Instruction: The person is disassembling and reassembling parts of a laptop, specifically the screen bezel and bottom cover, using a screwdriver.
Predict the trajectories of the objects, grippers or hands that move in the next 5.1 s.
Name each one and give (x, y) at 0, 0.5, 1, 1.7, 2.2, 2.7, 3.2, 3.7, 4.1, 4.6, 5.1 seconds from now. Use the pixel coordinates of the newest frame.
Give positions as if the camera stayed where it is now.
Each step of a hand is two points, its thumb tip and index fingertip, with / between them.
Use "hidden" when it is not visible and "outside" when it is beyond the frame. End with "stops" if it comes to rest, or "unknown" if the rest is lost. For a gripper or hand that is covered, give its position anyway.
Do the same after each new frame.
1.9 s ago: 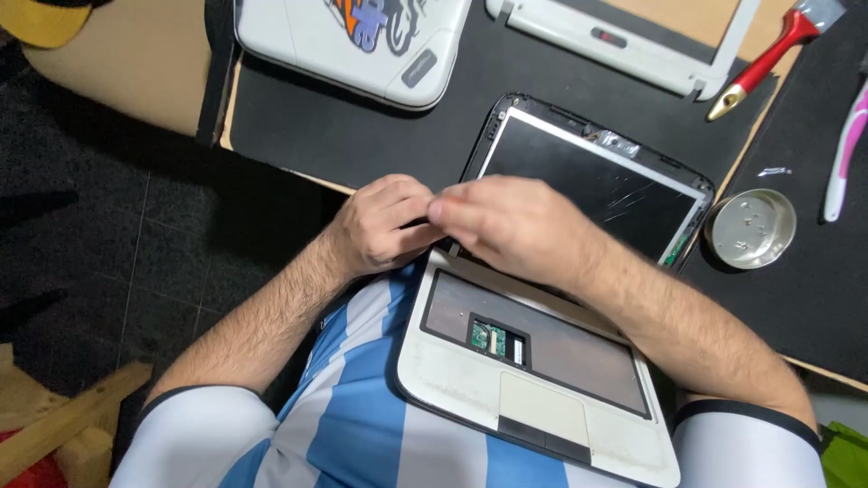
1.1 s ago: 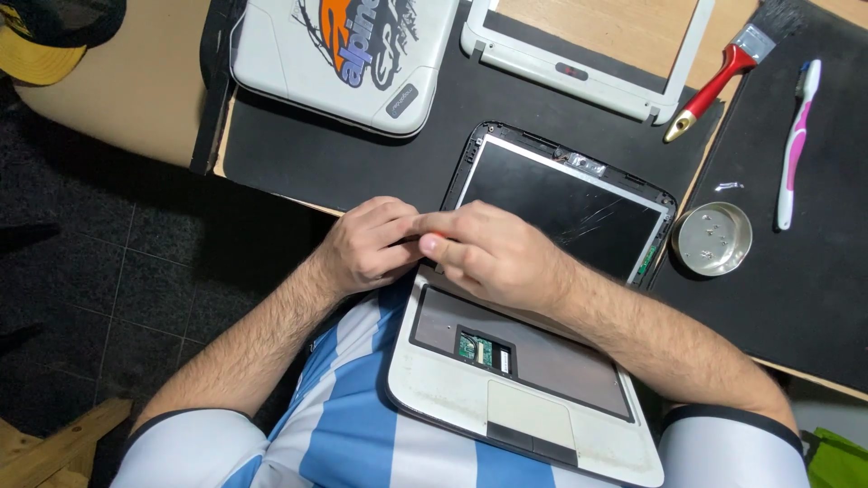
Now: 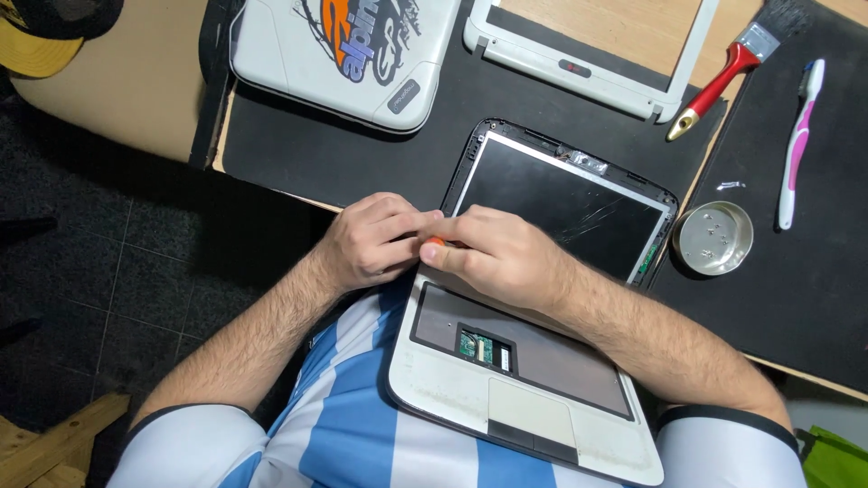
red and orange screwdriver: (437, 241) (439, 239) (643, 257) (800, 263) (796, 259) (615, 136) (533, 97) (534, 99) (535, 99) (537, 101) (543, 108)
left hand: (435, 243)/(424, 245) (436, 243)/(426, 244) (439, 221)/(458, 212) (429, 227)/(492, 141) (430, 232)/(491, 149) (468, 189)/(481, 161) (477, 182)/(468, 179) (478, 177)/(475, 175) (478, 177)/(488, 162) (480, 178)/(481, 165) (486, 166)/(491, 148)
right hand: (430, 247)/(425, 236) (433, 248)/(434, 243) (608, 255)/(642, 232) (768, 260)/(862, 269) (772, 255)/(862, 265) (588, 151)/(667, 86) (515, 116)/(553, 61) (517, 114)/(557, 62) (518, 114)/(559, 61) (524, 117)/(563, 65) (534, 122)/(565, 72)

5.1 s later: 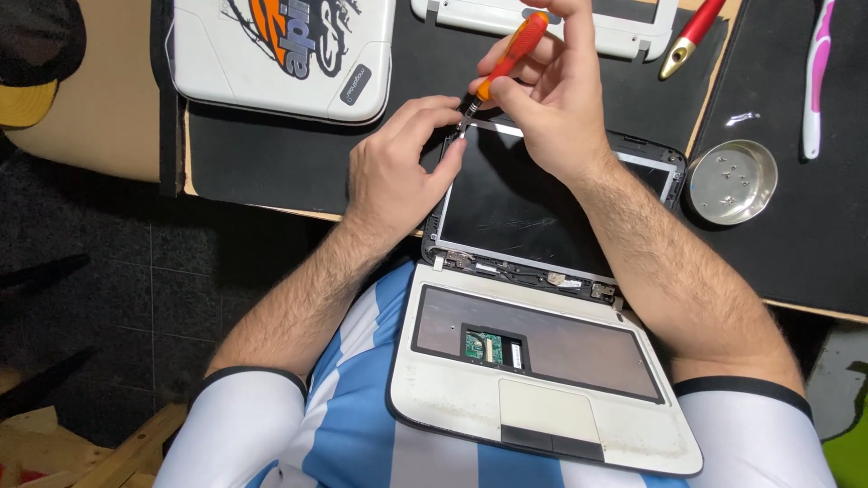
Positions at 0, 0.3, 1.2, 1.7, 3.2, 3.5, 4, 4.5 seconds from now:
left hand: (457, 139)/(458, 118) (458, 137)/(459, 128) (453, 140)/(452, 131) (452, 144)/(451, 144) (455, 145)/(461, 140) stops
right hand: (499, 80)/(522, 14) (498, 82)/(516, 22) (503, 76)/(523, 21) (499, 78)/(513, 23) (508, 80)/(517, 28) (506, 83)/(511, 30) (507, 83)/(513, 29) (490, 92)/(516, 36)

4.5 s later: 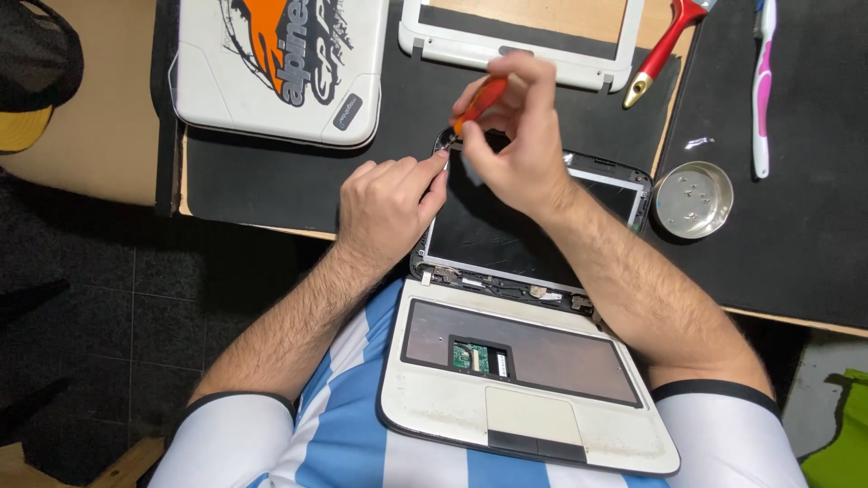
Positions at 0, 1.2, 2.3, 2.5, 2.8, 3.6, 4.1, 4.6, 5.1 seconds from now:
red and orange screwdriver: (476, 107) (440, 130) (451, 132) (442, 133) (443, 131) (794, 157) (774, 207) (780, 217) (796, 219)
left hand: (439, 167)/(443, 159) (444, 172)/(438, 171) (442, 174)/(434, 175) (443, 172)/(438, 171) (444, 172)/(434, 175) (439, 168)/(445, 156) (435, 173)/(438, 158) stops
right hand: (471, 121)/(492, 74) (437, 133)/(435, 108) (440, 136)/(452, 117) (435, 135)/(435, 113) (439, 137)/(437, 112) (751, 159)/outside (744, 206)/(839, 198) (753, 214)/(842, 205) (775, 217)/(867, 208)

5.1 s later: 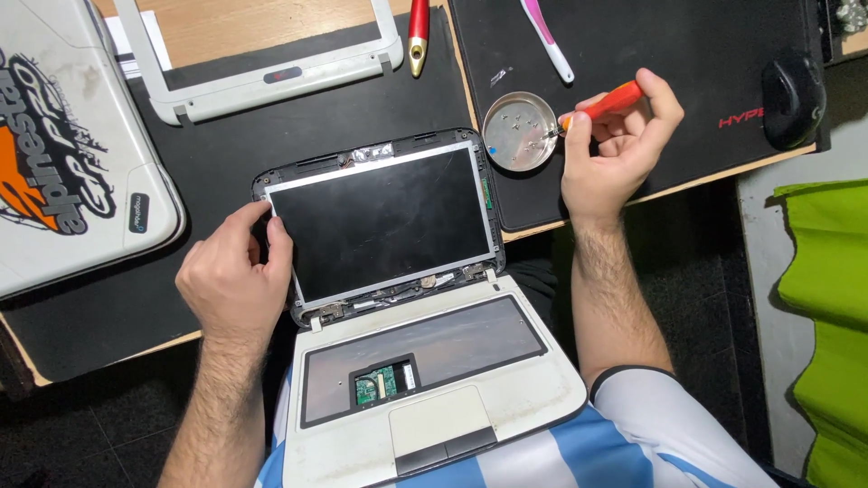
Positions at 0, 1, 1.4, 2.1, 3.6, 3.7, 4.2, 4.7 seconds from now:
red and orange screwdriver: (598, 108) (571, 120) (564, 186) (540, 204) (523, 246) (518, 249) (527, 244) (521, 250)
left hand: (267, 221)/(262, 208) (411, 243)/(404, 238) (480, 250)/(483, 241) (469, 255)/(479, 251) (467, 254)/(487, 248) stops
right hand: (585, 114)/(640, 74) (557, 125)/(602, 89) (556, 192)/(612, 141) (533, 216)/(562, 165) (503, 254)/(535, 243) (502, 250)/(525, 242) (515, 245)/(547, 236) (505, 249)/(536, 243)

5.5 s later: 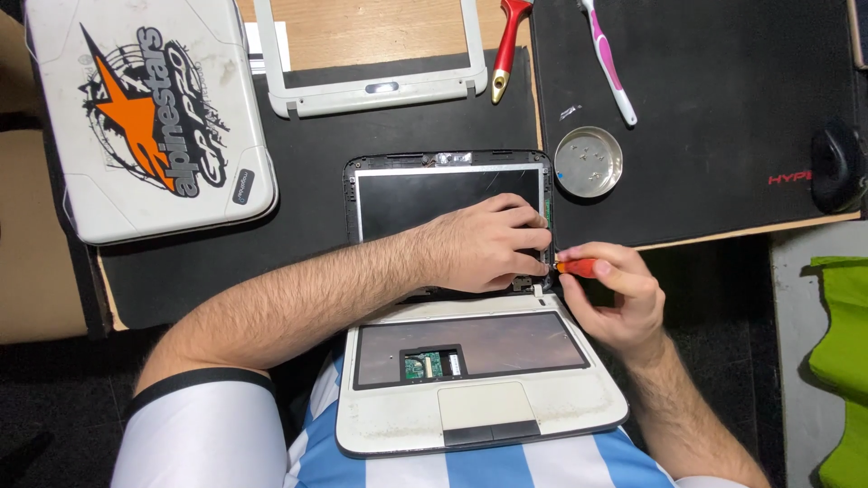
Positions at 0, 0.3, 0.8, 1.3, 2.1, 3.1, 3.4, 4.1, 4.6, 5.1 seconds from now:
red and orange screwdriver: (576, 267) (578, 267) (575, 267) (575, 271) (676, 187) (654, 140) stops
white screen bezel: (381, 88) (381, 88) (381, 88) hidden hidden (426, 108) (468, 247) (451, 285) stops
left hand: (517, 272)/(540, 268) (516, 272)/(539, 269) (516, 272)/(538, 269) (515, 272)/(536, 269) (515, 219)/(533, 214) (423, 142)/(408, 111) (455, 253)/(447, 243) (354, 295)/(347, 279) (357, 297)/(348, 264) (354, 297)/(338, 248)
right hand: (557, 273)/(590, 264) (565, 267)/(600, 262) (553, 270)/(585, 265) (557, 272)/(593, 264) (668, 182)/(745, 158) (669, 167)/(684, 160) (562, 239)/(569, 201) (543, 274)/(547, 243) (540, 278)/(548, 230) (537, 281)/(559, 229)

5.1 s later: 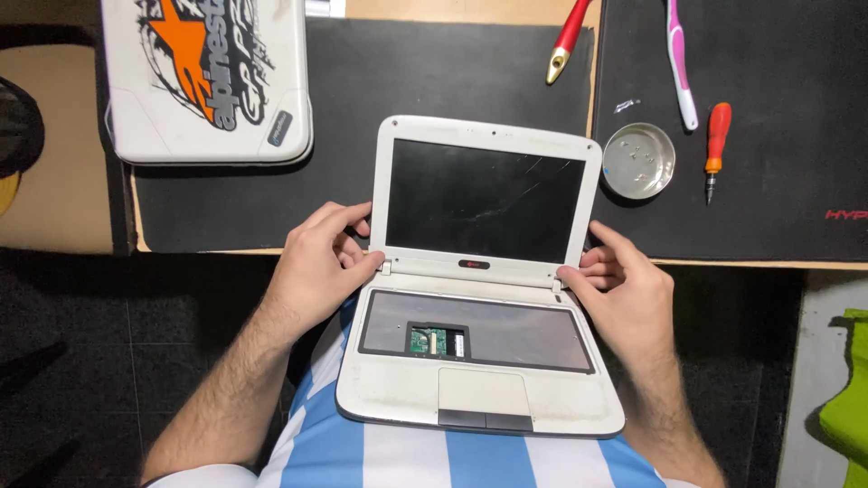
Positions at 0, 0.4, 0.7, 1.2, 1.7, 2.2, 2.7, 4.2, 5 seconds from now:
open white laptop without keyboard: (475, 283) (477, 285) (465, 268) (465, 262) (463, 251) stops
white screen bezel: (473, 264) (476, 268) (464, 249) (462, 242) (464, 228) stops
left hand: (375, 258)/(367, 206) (371, 265)/(369, 210) (352, 252)/(347, 183) (379, 252)/(357, 171) (408, 240)/(350, 155) (416, 237)/(349, 149) (431, 238)/(345, 146) (361, 181)/(372, 138) (352, 105)/(365, 65)
right hand: (562, 274)/(595, 225) (577, 282)/(601, 229) (570, 261)/(591, 203) (550, 260)/(589, 187) (519, 247)/(617, 135) (511, 242)/(643, 112) (504, 242)/(616, 118) (562, 216)/(622, 147) (608, 155)/(605, 126)

